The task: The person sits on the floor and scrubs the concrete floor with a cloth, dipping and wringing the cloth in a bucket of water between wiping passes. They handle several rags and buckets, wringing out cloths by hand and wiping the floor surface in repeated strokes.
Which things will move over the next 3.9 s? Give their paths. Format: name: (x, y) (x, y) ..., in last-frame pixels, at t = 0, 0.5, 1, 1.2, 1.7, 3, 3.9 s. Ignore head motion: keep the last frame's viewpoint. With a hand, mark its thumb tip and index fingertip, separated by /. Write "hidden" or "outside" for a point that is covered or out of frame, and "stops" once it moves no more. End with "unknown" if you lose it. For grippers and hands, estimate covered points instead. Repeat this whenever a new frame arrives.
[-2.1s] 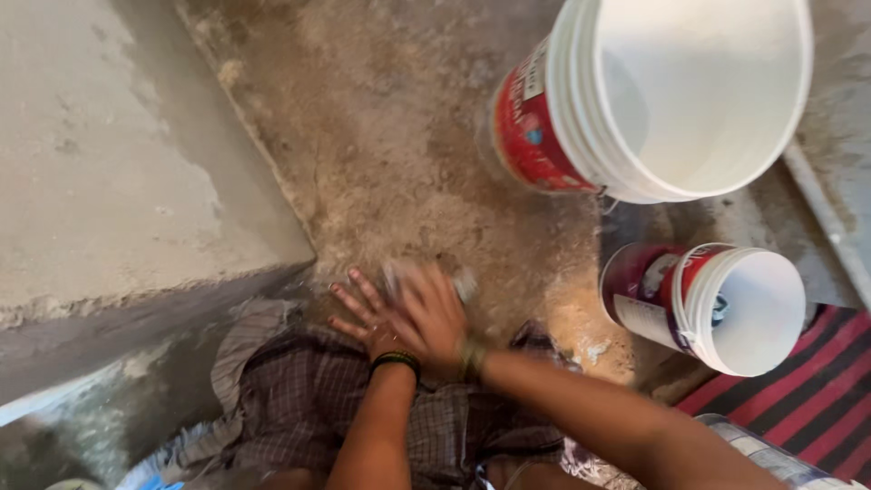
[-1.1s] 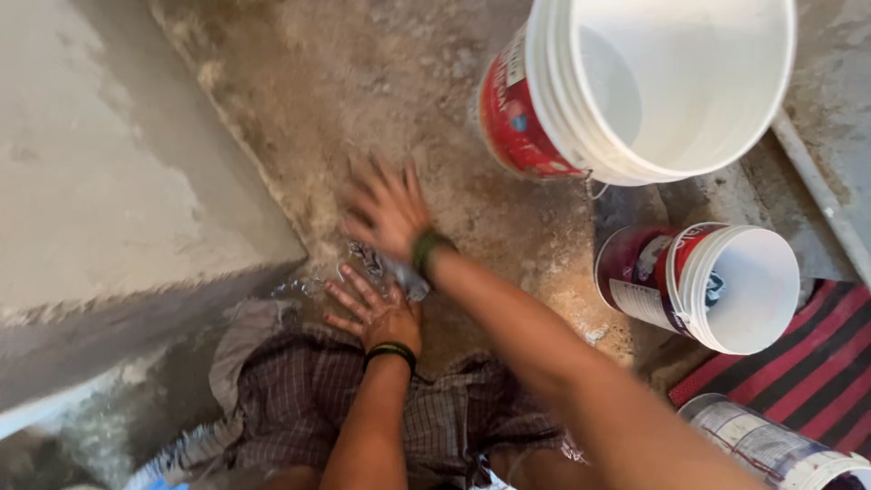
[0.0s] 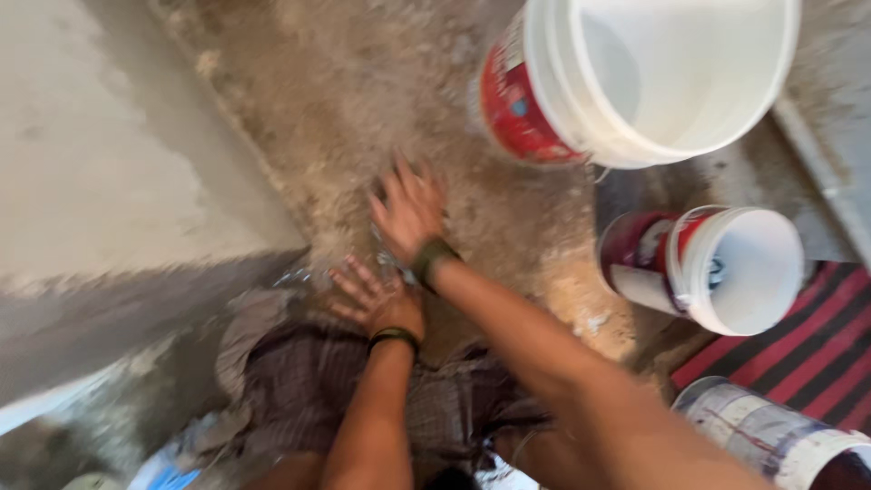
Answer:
light patterned cloth: (395, 252) (364, 223) (358, 213) (356, 210) (395, 248) (402, 282) (375, 239)
right hand: (375, 216)/(386, 186) (342, 172)/(349, 141) (360, 150)/(371, 114) (388, 239)/(392, 203) (372, 203)/(372, 164) (386, 300)/(390, 260) (353, 192)/(357, 169)

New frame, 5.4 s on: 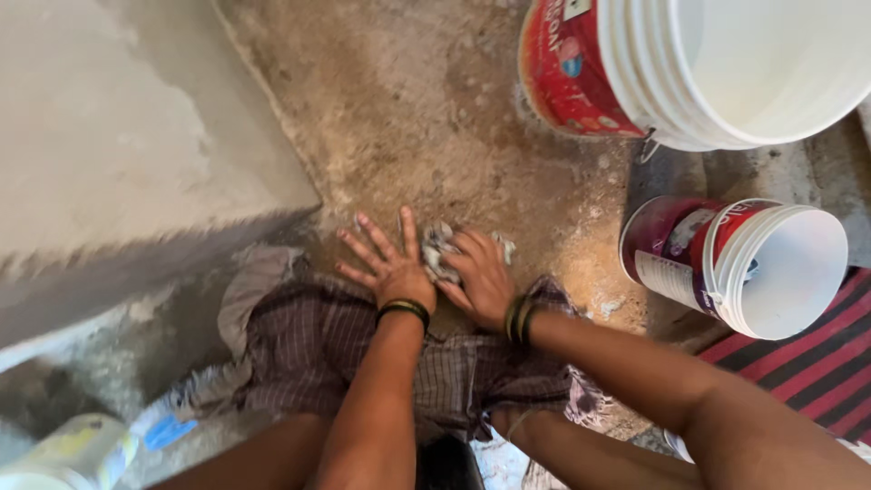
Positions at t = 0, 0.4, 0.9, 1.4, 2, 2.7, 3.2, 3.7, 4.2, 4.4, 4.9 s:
light patterned cloth: (449, 252) (435, 222) (405, 194) (397, 200) (400, 187) (393, 176) (406, 184) (422, 213) (505, 215) (579, 217) (726, 237)
left hand: (417, 271)/(399, 213) (425, 269)/(391, 224) (429, 249)/(399, 219) (430, 254)/(396, 222) (431, 251)/(397, 217) (432, 251)/(396, 210) (432, 251)/(400, 217) (434, 231)/(408, 203) (478, 129)/(570, 147) (562, 100)/(653, 109) (798, 125)/(794, 82)
right hand: (418, 262)/(416, 219) (411, 206)/(417, 173) (365, 123)/(381, 100) (381, 142)/(404, 105) (395, 112)/(416, 82) (351, 120)/(357, 75) (381, 130)/(393, 85) (426, 229)/(439, 194) (516, 250)/(485, 198) (568, 310)/(511, 268) (715, 260)/outside

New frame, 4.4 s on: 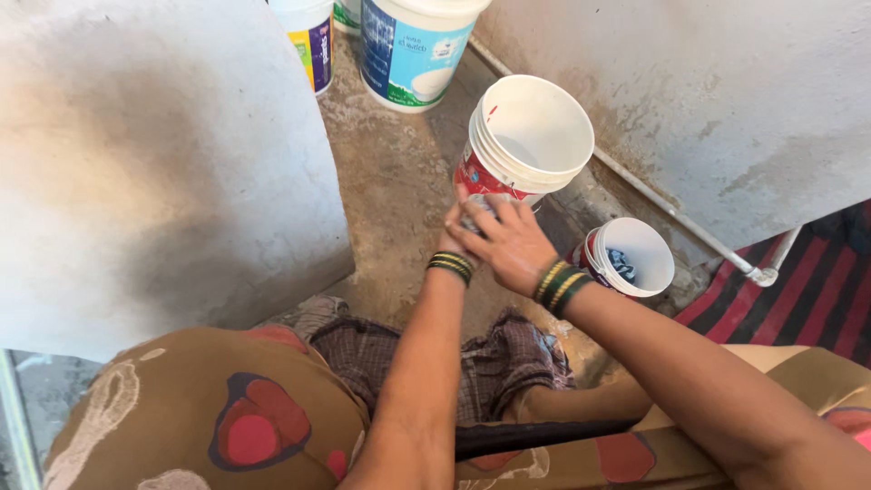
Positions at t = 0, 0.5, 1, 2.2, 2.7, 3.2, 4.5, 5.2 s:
light patterned cloth: (479, 212) (530, 197) (514, 205) (505, 195) (543, 181) (529, 167) (551, 209) (552, 231)
left hand: (458, 173)/(497, 175) (526, 153)/(533, 151) (538, 188)/(522, 193) (501, 177)/(497, 170) (516, 195)/(508, 184) (526, 172)/(514, 148) (561, 186)/(545, 185) (552, 227)/(555, 164)
right hand: (488, 252)/(450, 222) (535, 210)/(540, 150) (514, 224)/(524, 211) (534, 220)/(540, 167) (614, 151)/(621, 134) (565, 161)/(568, 150) (590, 162)/(584, 167) (591, 161)/(577, 170)

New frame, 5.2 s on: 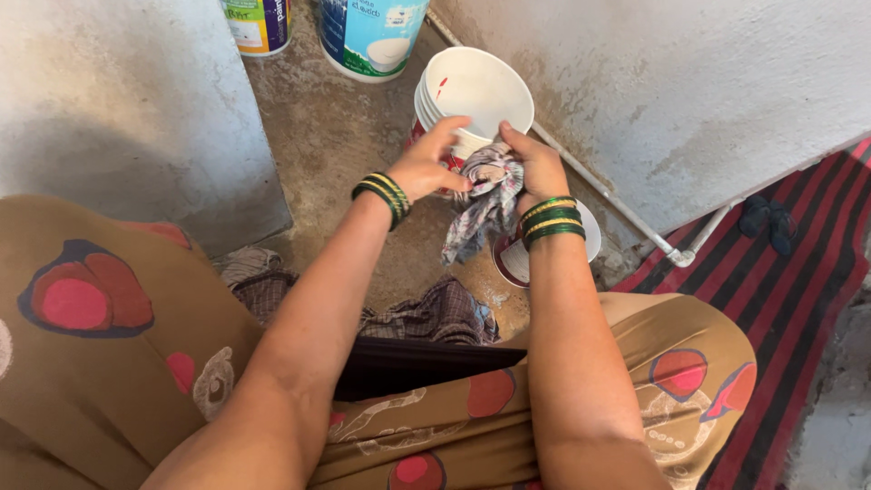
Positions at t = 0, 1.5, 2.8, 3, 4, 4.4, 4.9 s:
light patterned cloth: (483, 197) (454, 186) (459, 125) (459, 125) (458, 148) stops
left hand: (470, 181)/(476, 120) (443, 139)/(444, 143) (361, 279)/(315, 250) (374, 312)/(315, 258) (318, 300)/(307, 272) (319, 287)/(310, 266) (373, 330)/(314, 284)
right hand: (510, 122)/(501, 132) (501, 157)/(506, 148) (509, 122)/(499, 108) (491, 142)/(483, 129) (452, 173)/(462, 150) (445, 173)/(445, 161) (483, 169)/(470, 137)

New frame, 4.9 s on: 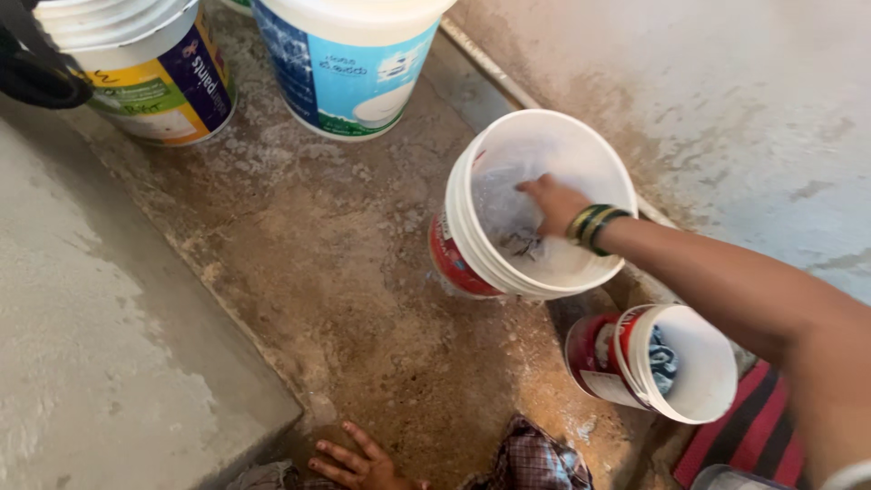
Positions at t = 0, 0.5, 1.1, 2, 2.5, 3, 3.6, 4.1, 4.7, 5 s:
light patterned cloth: (513, 225) (505, 209) (642, 257) (604, 327) (764, 340) outside hidden hidden hidden hidden
blue and black patterned cloth: (661, 362) (661, 362) (661, 362) (661, 362) (661, 362) (661, 362) (661, 362) (634, 357) (627, 358) (624, 359)
left hand: (428, 468)/(343, 421) (427, 466)/(344, 420) (455, 225)/(502, 223) (562, 270)/(584, 264) (455, 273)/(488, 267) (331, 314)/(354, 291) (360, 347)/(361, 341) (372, 355)/(381, 350) (374, 380)/(380, 375) (387, 378)/(394, 374)
right hand: (541, 237)/(517, 189) (520, 209)/(509, 181) (697, 221)/(704, 184) (599, 283)/(588, 273) (793, 272)/(798, 283) outside outside (612, 361)/(614, 329) (580, 356)/(578, 338) (600, 351)/(594, 321)

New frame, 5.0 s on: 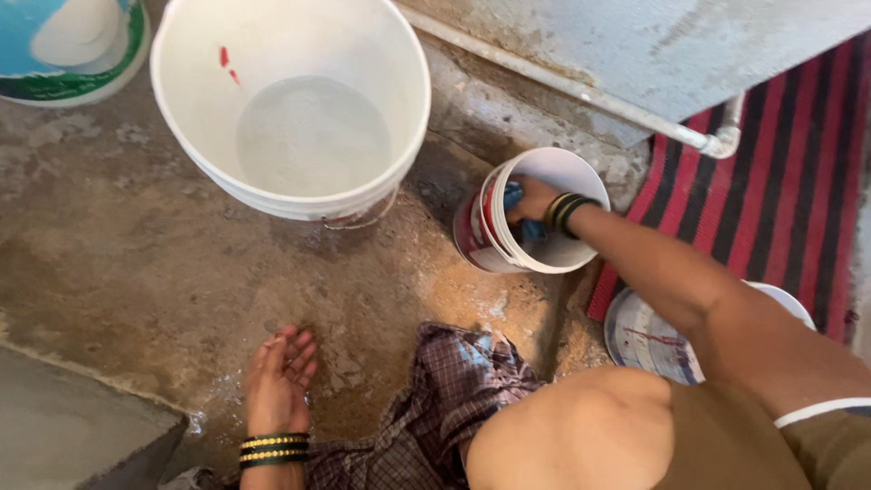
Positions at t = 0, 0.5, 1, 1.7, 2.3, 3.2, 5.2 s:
blue and black patterned cloth: (524, 218) (521, 221) (489, 233) (353, 287) (545, 335) (521, 410) (521, 410)
dark purple cloth: hidden hidden (464, 303) (390, 278) (270, 351) (373, 288) hidden
blue soap bar: hidden hidden (583, 294) (461, 286) (540, 275) (366, 308) (518, 334)
left hand: (280, 338)/(292, 330) (288, 329)/(298, 320) (337, 269)/(390, 230) (271, 229)/(337, 196) (174, 313)/(216, 320) (298, 242)/(313, 216) unknown
right hand: (501, 219)/(491, 190) (492, 215)/(486, 184) (553, 238)/(492, 154) (393, 194)/(361, 193) (561, 306)/(528, 255) (343, 267)/(348, 233) (428, 327)/(423, 270)

